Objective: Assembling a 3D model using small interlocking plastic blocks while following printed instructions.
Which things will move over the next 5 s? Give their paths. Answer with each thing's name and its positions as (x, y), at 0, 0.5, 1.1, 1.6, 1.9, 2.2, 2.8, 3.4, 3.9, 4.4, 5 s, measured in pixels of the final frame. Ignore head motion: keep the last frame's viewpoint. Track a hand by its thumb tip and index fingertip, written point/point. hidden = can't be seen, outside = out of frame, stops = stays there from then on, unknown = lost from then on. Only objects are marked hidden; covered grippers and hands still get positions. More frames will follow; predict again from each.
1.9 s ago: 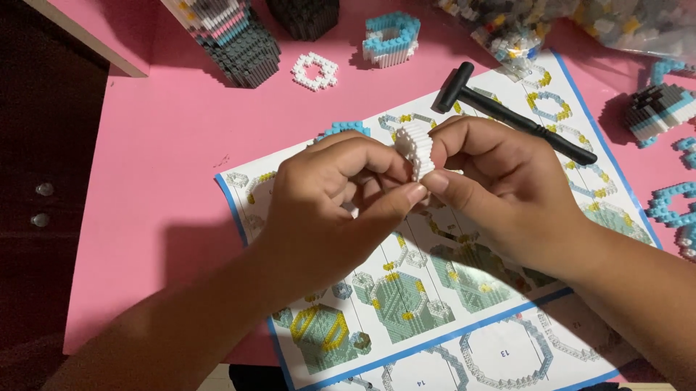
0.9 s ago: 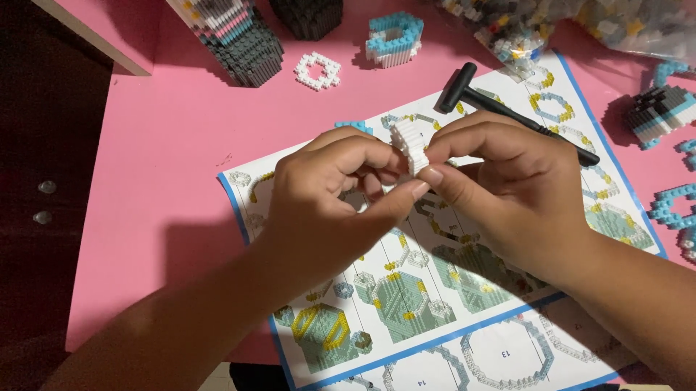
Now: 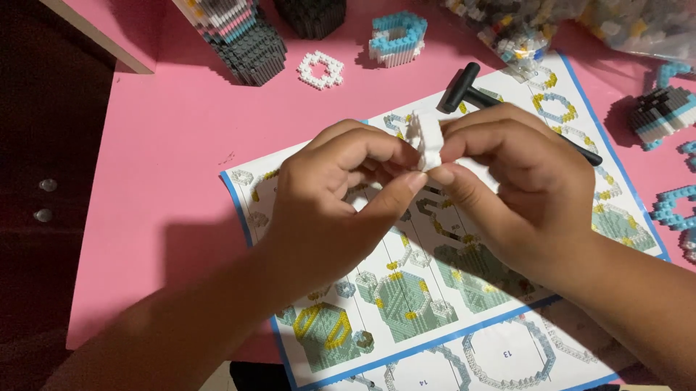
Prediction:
white oval block ring: (423, 140) (412, 144) (405, 148) (419, 160) (422, 169) (424, 169) (414, 173) (403, 189) (417, 173) (416, 183) (415, 180)
white block ring with wide tab: (432, 139) (421, 144) (413, 148) (427, 160) (431, 170) (434, 170) (423, 175) (413, 190) (426, 174) stops
left hand: (415, 177)/(416, 163) (416, 178)/(417, 167) (413, 168)/(411, 164) (426, 188)/(437, 116) (427, 196)/(440, 124) (428, 197)/(441, 128) (418, 204)/(444, 123) (394, 219)/(443, 161) (417, 203)/(451, 133) (415, 218)/(445, 152) (418, 214)/(446, 151)
right hand: (439, 166)/(443, 159) (429, 184)/(433, 144) (422, 191)/(430, 150) (421, 216)/(426, 169) (428, 225)/(429, 178) (430, 231)/(429, 178) (412, 212)/(427, 190) (413, 224)/(423, 203) (429, 203)/(417, 182) (427, 197)/(424, 193) (426, 192)/(425, 193)

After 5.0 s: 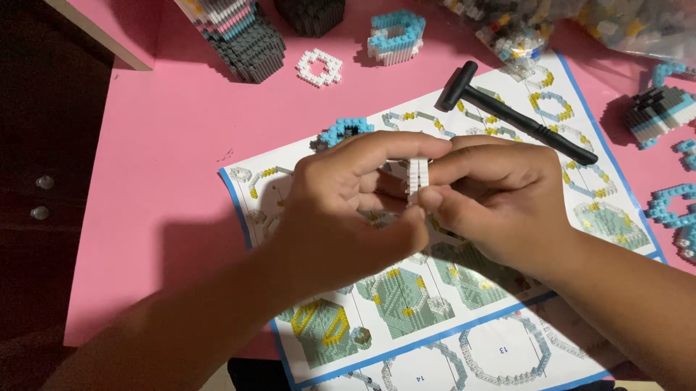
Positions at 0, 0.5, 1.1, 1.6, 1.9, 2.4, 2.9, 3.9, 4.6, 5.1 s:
white oval block ring: (413, 177) (416, 156) (419, 162) (408, 165) (364, 130) (288, 117) (275, 119) (275, 119) hidden hidden
white block ring with wide tab: (423, 176) (426, 158) (429, 169) (439, 165) (481, 116) (395, 212) (397, 209) (395, 207) (391, 210) (396, 205)
left hand: (416, 211)/(444, 148) (420, 178)/(434, 119) (421, 182)/(438, 130) (406, 175)/(425, 117) (344, 123)/(379, 76) (288, 126)/(267, 104) (390, 202)/(387, 197) (377, 222)/(347, 222) (294, 86)/(266, 128) (311, 83)/(261, 121)
right hand: (425, 190)/(423, 190) (418, 196)/(419, 179) (429, 195)/(419, 180) (442, 190)/(431, 174) (503, 131)/(469, 131) (413, 207)/(394, 203) (422, 203)/(418, 204) (411, 215)/(394, 197) (410, 208)/(399, 188) (407, 227)/(404, 187)

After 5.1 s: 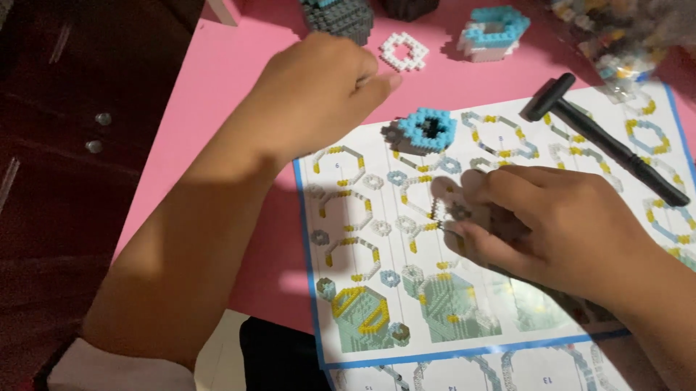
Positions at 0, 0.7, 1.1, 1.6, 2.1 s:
white block ring with wide tab: (454, 209) (464, 209) (473, 201) (485, 189) (492, 185)
blue and black block assembly: (427, 129) (427, 128) (437, 80) (443, 104) (425, 124)
left hand: (394, 68)/(338, 98) (403, 150)/(405, 115) (416, 111)/(424, 73) (424, 126)/(443, 89) (411, 150)/(424, 114)
right hand: (460, 233)/(467, 192) (461, 236)/(466, 181) (474, 222)/(486, 180) (481, 210)/(496, 170) (487, 207)/(503, 164)

